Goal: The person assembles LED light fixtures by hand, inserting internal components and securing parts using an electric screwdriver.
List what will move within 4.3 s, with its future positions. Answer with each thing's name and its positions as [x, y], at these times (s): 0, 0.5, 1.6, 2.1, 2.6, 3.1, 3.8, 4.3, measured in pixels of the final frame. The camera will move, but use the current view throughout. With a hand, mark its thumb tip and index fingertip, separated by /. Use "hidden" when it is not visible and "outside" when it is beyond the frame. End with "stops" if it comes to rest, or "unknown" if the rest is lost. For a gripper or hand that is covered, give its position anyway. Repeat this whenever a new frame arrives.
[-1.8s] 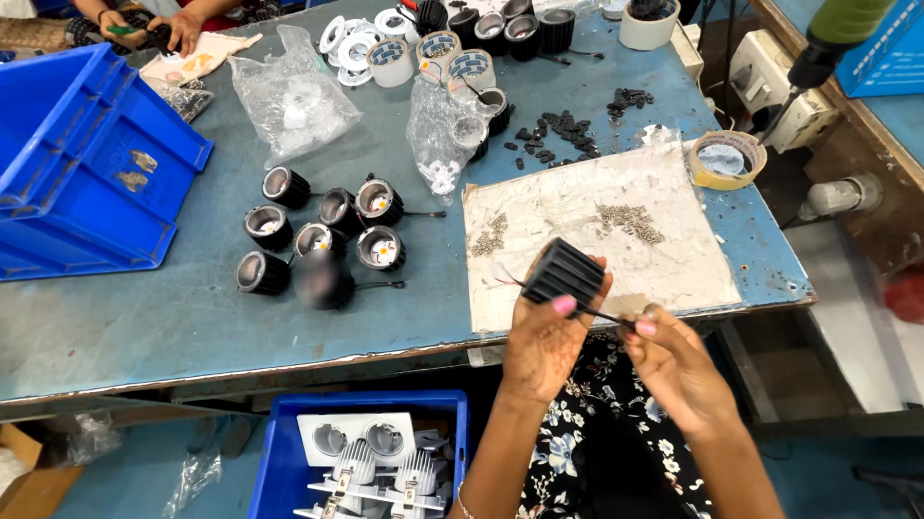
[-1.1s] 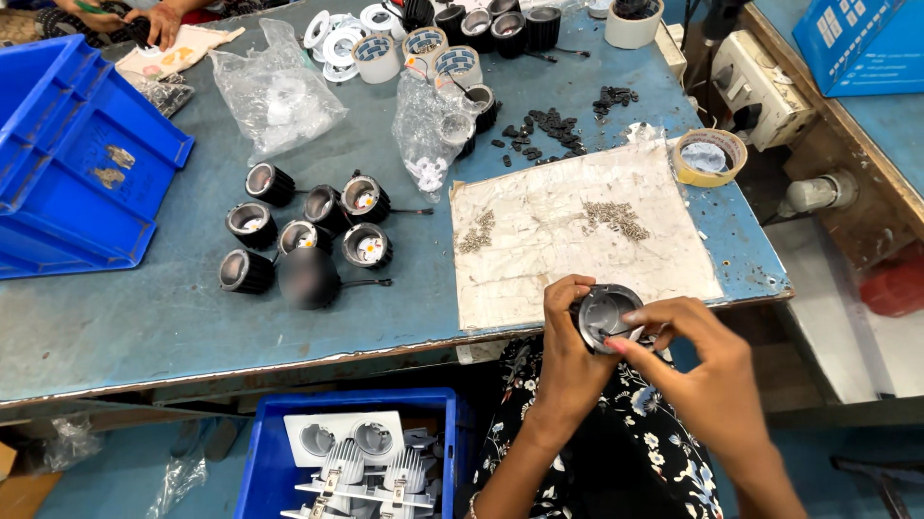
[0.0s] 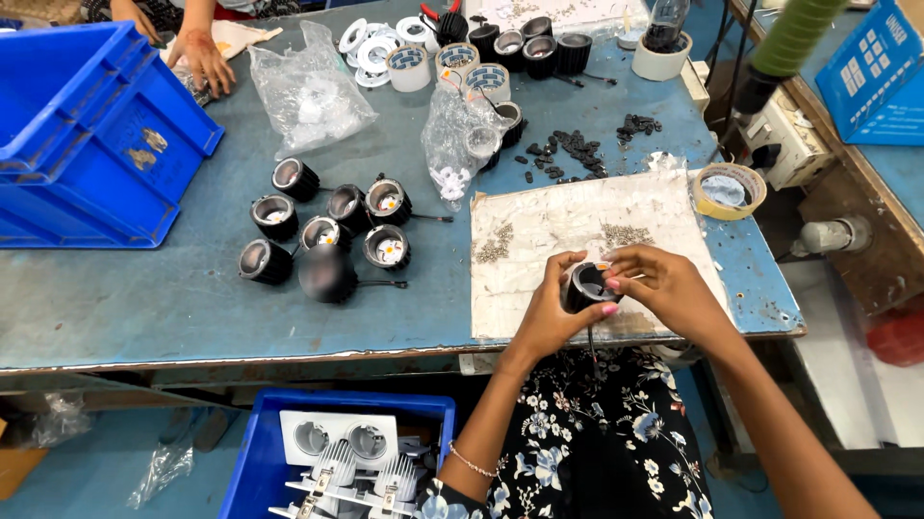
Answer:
left hand: [610, 311]/[580, 258] [591, 283]/[583, 287] [584, 276]/[591, 281] [583, 278]/[591, 283] stops
right hand: [614, 283]/[607, 261] [610, 278]/[610, 266] [734, 208]/[739, 194] [741, 182]/[738, 181] [738, 187]/[729, 184] [767, 179]/[765, 179] [745, 187]/[740, 179] [750, 182]/[748, 186]

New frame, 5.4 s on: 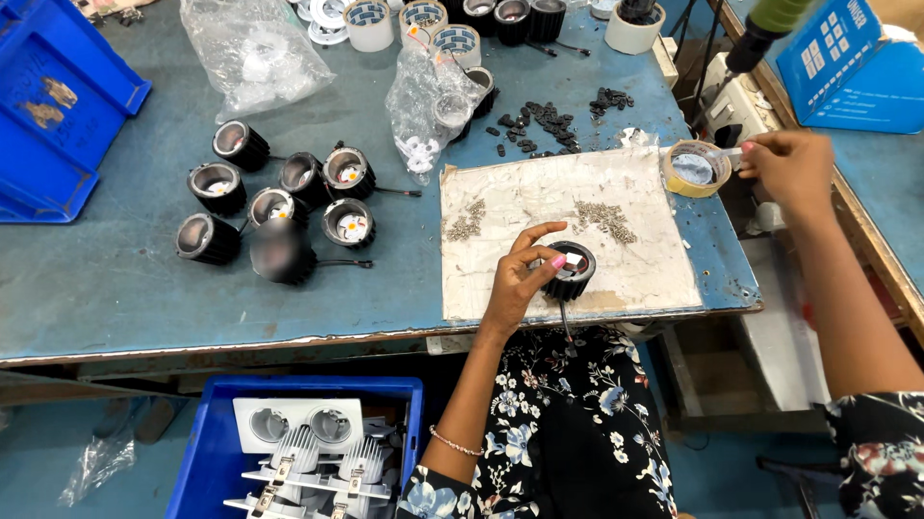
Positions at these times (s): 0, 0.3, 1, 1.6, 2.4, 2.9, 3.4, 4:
thin paste applicator stick: [729, 153] [696, 174] [601, 259] [588, 277] [601, 264] [602, 265] [595, 275] [598, 265]
right hand: [745, 142]/[744, 143] [716, 181]/[704, 181] [622, 266]/[614, 256] [617, 306]/[598, 286] [621, 273]/[615, 260] [620, 276]/[617, 260] [624, 303]/[610, 285] [623, 273]/[619, 262]

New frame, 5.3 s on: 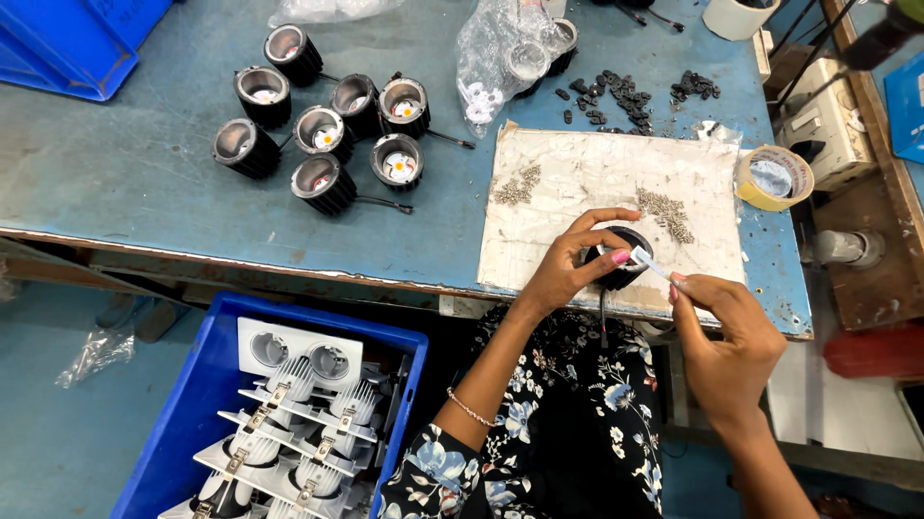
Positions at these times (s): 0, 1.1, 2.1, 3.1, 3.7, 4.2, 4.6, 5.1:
black finned LED housing with wire: [618, 258] [621, 259] [630, 259] [628, 290] [630, 285] [626, 281] [627, 284] [630, 290]
left hand: [623, 258]/[629, 261] [626, 260]/[630, 261] [624, 253]/[629, 254] [639, 324]/[609, 284] [638, 320]/[623, 278] [634, 326]/[612, 292] [635, 326]/[608, 301] [636, 326]/[625, 288]
right hand: [680, 294]/[682, 278] [685, 301]/[686, 288] [755, 229]/[760, 222] [652, 305]/[654, 293] [649, 302]/[652, 287] [648, 316]/[642, 290] [652, 320]/[643, 301] [671, 331]/[638, 293]

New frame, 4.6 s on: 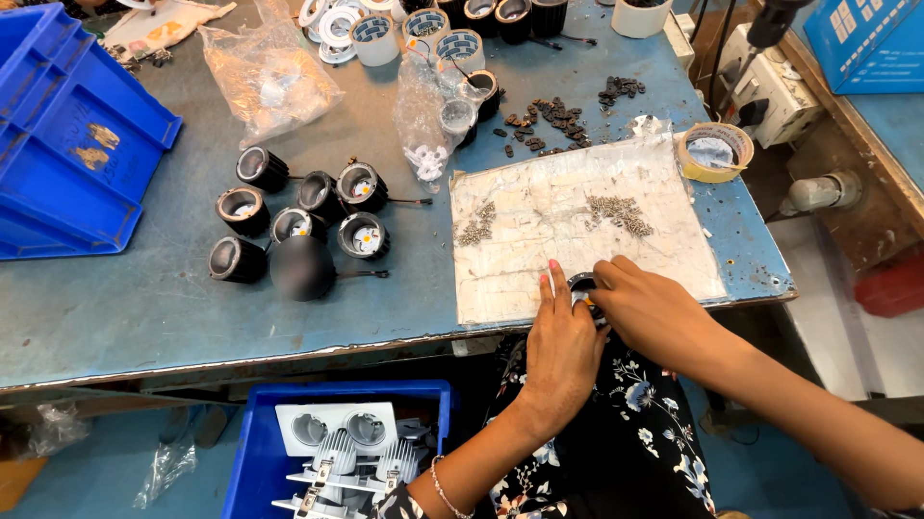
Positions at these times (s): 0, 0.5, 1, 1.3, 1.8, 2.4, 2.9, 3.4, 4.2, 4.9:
black finned LED housing with wire: [585, 294] [588, 299] [589, 305] [607, 330] [616, 354] [607, 331] [594, 306] [596, 310] [598, 311] [605, 308]
left hand: [606, 331]/[575, 314] [604, 331]/[583, 298] [605, 335]/[586, 303] [615, 368]/[604, 330] [617, 391]/[609, 352] [611, 365]/[600, 330] [606, 336]/[584, 299] [601, 340]/[580, 311] [613, 342]/[582, 281] [615, 340]/[584, 280]
right hand: [616, 322]/[601, 306] [637, 328]/[595, 300] [637, 337]/[623, 327] [611, 364]/[603, 350] [627, 370]/[626, 336] [638, 341]/[636, 316] [628, 336]/[608, 313] [627, 334]/[614, 319] [552, 156]/[543, 149] [443, 100]/[440, 94]

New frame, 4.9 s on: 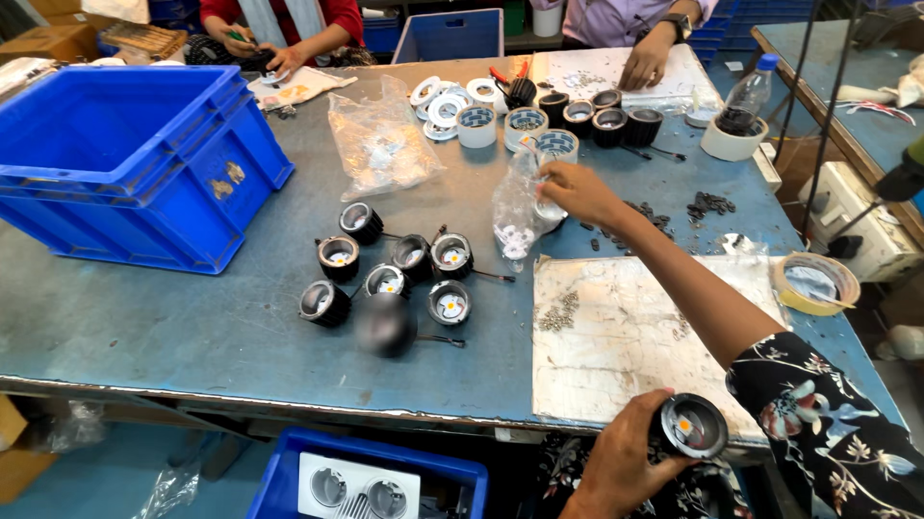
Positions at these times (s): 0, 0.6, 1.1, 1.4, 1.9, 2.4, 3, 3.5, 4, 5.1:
black finned LED housing with wire: [449, 303] [449, 303] [449, 303] [449, 303] [449, 303] [449, 303] [449, 303] [449, 303] [443, 307] [462, 331]
small clear plastic bag: [523, 202] [598, 234] [585, 250] [581, 230] [596, 213] [600, 195] [562, 183] [555, 185] [493, 322] [484, 314]
bunch of white plastic LED holders: [514, 239] [564, 259] [568, 274] [578, 238] [608, 239] [625, 243] stops
right hand: [542, 189]/[538, 182] [615, 227]/[624, 224] [588, 283]/[588, 264] [608, 235]/[598, 232] [617, 215]/[608, 217] [656, 224]/[654, 193] [576, 193]/[588, 184] [561, 190]/[570, 190] [476, 331]/[455, 297] [482, 340]/[477, 326]

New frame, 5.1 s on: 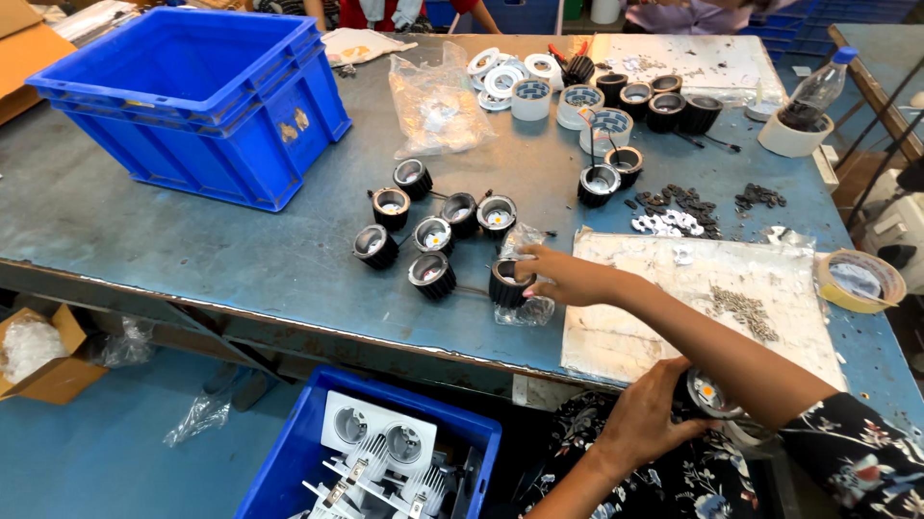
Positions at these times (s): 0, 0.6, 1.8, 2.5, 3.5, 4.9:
black finned LED housing with wire: [510, 281] [524, 275] [538, 279] stops
single white plastic LED holder: [683, 255] [683, 255] [696, 260] [738, 391] hidden [725, 397]
left hand: [720, 432]/[688, 362] [724, 428]/[695, 362] [731, 435]/[705, 365] [723, 429]/[702, 360] [728, 433]/[702, 360] [710, 427]/[718, 386]
right hand: [525, 295]/[521, 283] [552, 285]/[541, 274] [694, 270]/[693, 249] [743, 420]/[729, 380] [730, 409]/[721, 387] [730, 432]/[734, 371]

